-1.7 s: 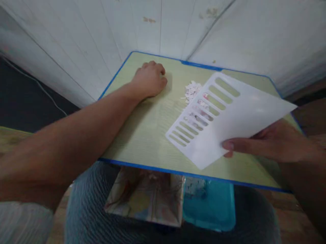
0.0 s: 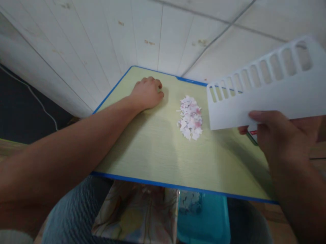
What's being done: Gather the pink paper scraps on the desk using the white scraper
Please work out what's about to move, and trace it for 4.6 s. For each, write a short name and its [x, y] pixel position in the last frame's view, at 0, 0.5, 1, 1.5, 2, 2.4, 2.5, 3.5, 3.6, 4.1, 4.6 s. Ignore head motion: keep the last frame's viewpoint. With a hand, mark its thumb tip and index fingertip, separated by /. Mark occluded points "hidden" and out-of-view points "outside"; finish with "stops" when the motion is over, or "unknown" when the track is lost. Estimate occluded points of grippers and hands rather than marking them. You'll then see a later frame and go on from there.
white slotted plastic scraper: [267, 91] [230, 99] [237, 94] [262, 136] [278, 126] [268, 141] [266, 143] [257, 117] [245, 114] [218, 121] hidden
right hand: [243, 109]/[260, 118] [221, 108]/[225, 112] [216, 109]/[220, 113] [238, 142]/[240, 147] [247, 136]/[249, 139] [240, 149]/[238, 156] [238, 151]/[236, 158] [243, 137]/[245, 127] [237, 134]/[235, 124] [220, 136]/[222, 125] unknown

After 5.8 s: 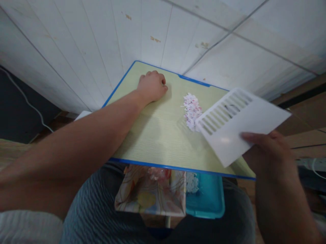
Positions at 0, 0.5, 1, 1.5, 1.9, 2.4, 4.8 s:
white slotted plastic scraper: [238, 123] [229, 118] [231, 129] [232, 135] [236, 134] [235, 136] [250, 134]
right hand: [235, 132]/[238, 125] [206, 130]/[203, 143] [210, 140]/[210, 146] [207, 146]/[208, 158] [211, 145]/[211, 155] [208, 150]/[216, 157] [233, 148]/[252, 135]

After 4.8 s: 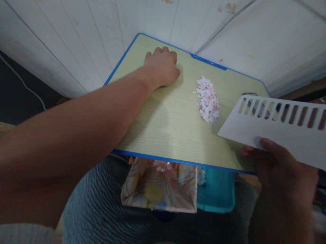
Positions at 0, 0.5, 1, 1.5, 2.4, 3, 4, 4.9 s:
white slotted plastic scraper: [279, 126] [272, 127] [265, 128] [258, 134] [249, 132] [249, 139] [239, 140] [254, 174]
left hand: [175, 71]/[172, 64] [175, 71]/[172, 64] [174, 71]/[172, 63] [174, 71]/[172, 64] [180, 75]/[178, 64] [184, 77]/[176, 67] [171, 74]/[170, 71] [173, 73]/[171, 73]

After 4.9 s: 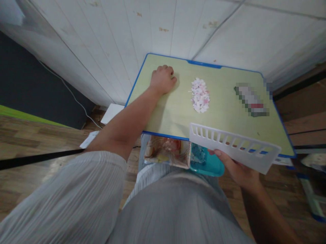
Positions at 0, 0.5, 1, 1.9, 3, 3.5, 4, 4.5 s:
white slotted plastic scraper: [232, 146] [205, 166] [248, 116] [203, 82] [241, 90] [238, 105] [246, 113] [248, 116]
small paper scrap: hidden hidden hidden hidden hidden [198, 116] [203, 122] [206, 125]
left hand: [174, 77]/[174, 76] [177, 74]/[173, 77] [171, 79]/[172, 76] [168, 78]/[169, 77] [167, 76]/[166, 74] [169, 75]/[170, 74] stops
right hand: [212, 149]/[209, 150] [205, 167]/[195, 155] [231, 128]/[231, 127] [207, 83]/[200, 84] [223, 91]/[221, 103] [221, 112]/[216, 129] [228, 118]/[222, 134] [229, 122]/[228, 139]

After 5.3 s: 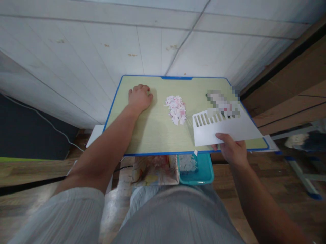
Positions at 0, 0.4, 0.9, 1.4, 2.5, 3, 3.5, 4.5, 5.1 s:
white slotted plastic scraper: [223, 127] [223, 126] [209, 112] [212, 112] [219, 117] [214, 123] [213, 122] [197, 115] [202, 115]
small paper scrap: hidden hidden hidden [182, 124] [189, 138] [193, 148] hidden hidden hidden
left hand: [150, 94]/[150, 90] [146, 100]/[145, 94] [144, 98]/[144, 94] stops
right hand: [212, 133]/[218, 137] [212, 133]/[216, 135] [196, 119]/[199, 129] [198, 119]/[201, 126] [207, 125]/[211, 132] [208, 129]/[214, 130] [208, 127]/[214, 129] [186, 124]/[191, 136] [191, 123]/[194, 134]

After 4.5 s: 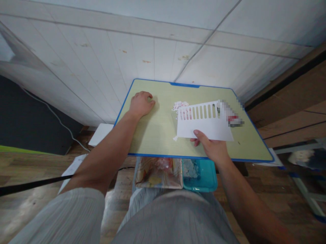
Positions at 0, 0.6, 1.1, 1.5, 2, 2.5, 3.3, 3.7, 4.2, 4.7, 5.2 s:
white slotted plastic scraper: [204, 121] [209, 122] [215, 121] [215, 123] [224, 133] [223, 131] [206, 122] [222, 131] [219, 133] [229, 134] [228, 122]
small paper scrap: [175, 138] [178, 135] [177, 138] [177, 138] [177, 138] [177, 138] [176, 137] [194, 152] [203, 157] [202, 157] hidden
tiny paper scrap: hidden hidden [184, 134] [185, 134] [195, 153] hidden hidden hidden hidden hidden hidden
right hand: [193, 129]/[197, 142] [198, 128]/[200, 140] [202, 128]/[205, 137] [203, 129]/[205, 138] [214, 139]/[222, 147] [213, 138]/[220, 149] [195, 130]/[200, 140] [212, 136]/[219, 144] [212, 139]/[217, 141] [218, 139]/[224, 141] [213, 128]/[217, 132]

